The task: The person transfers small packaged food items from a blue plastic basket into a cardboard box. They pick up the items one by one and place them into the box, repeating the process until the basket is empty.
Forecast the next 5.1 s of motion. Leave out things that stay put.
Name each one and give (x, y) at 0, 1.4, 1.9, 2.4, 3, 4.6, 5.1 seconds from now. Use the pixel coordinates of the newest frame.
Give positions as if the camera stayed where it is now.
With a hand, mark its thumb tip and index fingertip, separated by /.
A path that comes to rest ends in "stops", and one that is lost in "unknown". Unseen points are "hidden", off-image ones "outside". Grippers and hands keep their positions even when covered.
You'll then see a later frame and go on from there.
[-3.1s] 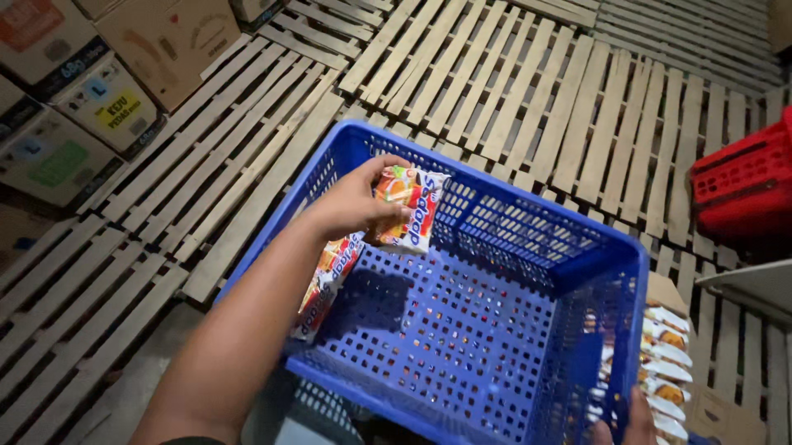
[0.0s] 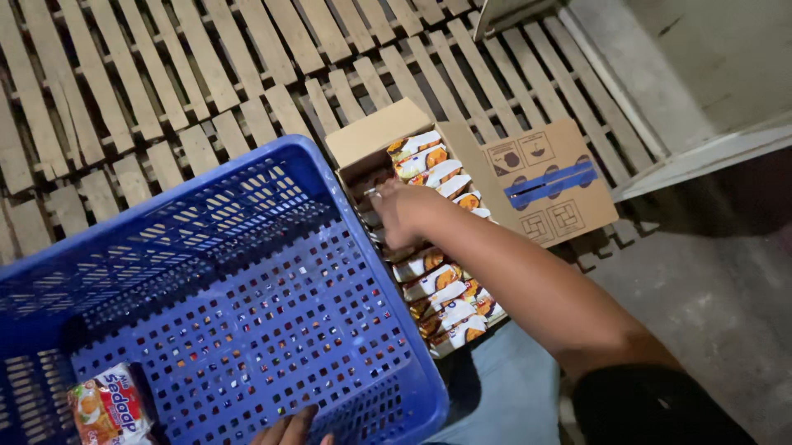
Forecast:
Sedaap instant noodle packet: (111, 409) (111, 409) (163, 368) (122, 378) (201, 426) (362, 193) hidden
left hand: (338, 430)/(319, 410) (62, 380)/(66, 360) (137, 349)/(129, 334) (104, 377)/(103, 354) outside/(164, 401) (356, 430)/(335, 408) (362, 437)/(339, 406)

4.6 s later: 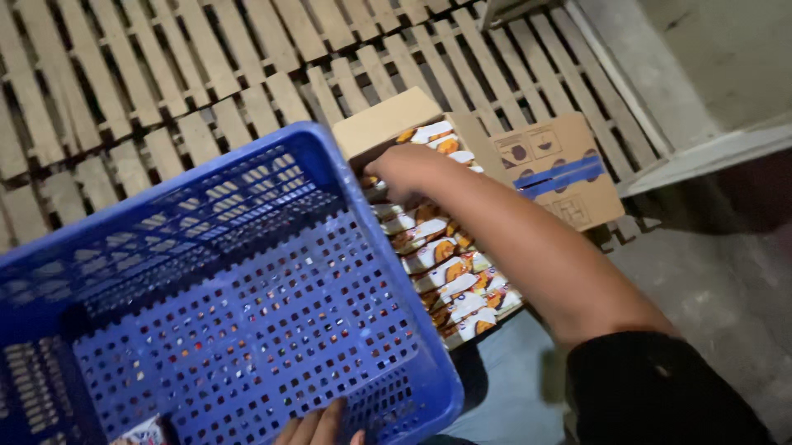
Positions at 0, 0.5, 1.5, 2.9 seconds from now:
Sedaap instant noodle packet: (141, 436) (141, 436) (141, 436) (277, 358)
left hand: (368, 425)/(345, 403) (375, 433)/(351, 401) (367, 436)/(351, 409) (276, 298)/(277, 287)
right hand: (399, 200)/(373, 186) (369, 216)/(388, 214) (495, 197)/(465, 161) (485, 63)/(502, 12)

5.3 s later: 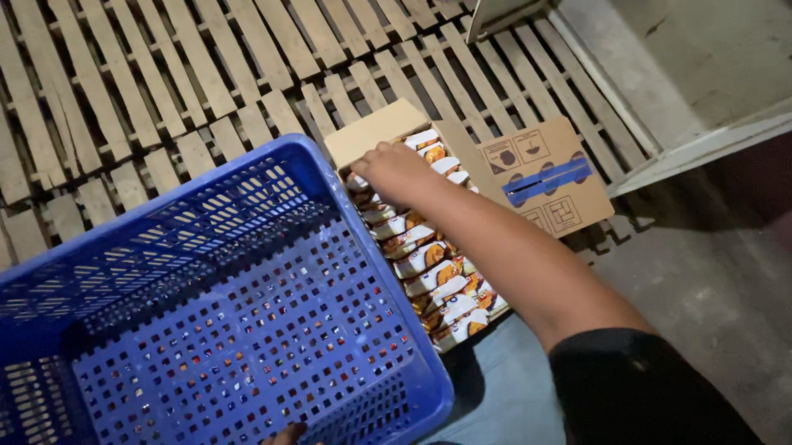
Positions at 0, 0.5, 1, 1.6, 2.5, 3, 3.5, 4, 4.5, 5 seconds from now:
blue plastic basket: (223, 321) (223, 321) (223, 321) (223, 321) (216, 345) (233, 323) (245, 320) (247, 303) (173, 228) (213, 275)
right hand: (374, 184)/(359, 177) (417, 277)/(399, 250) (394, 250)/(385, 220) (385, 220)/(376, 188) (407, 332)/(419, 274) (409, 341)/(406, 285) (431, 297)/(433, 262) (432, 272)/(428, 252) (393, 125)/(378, 96) (389, 241)/(397, 201)

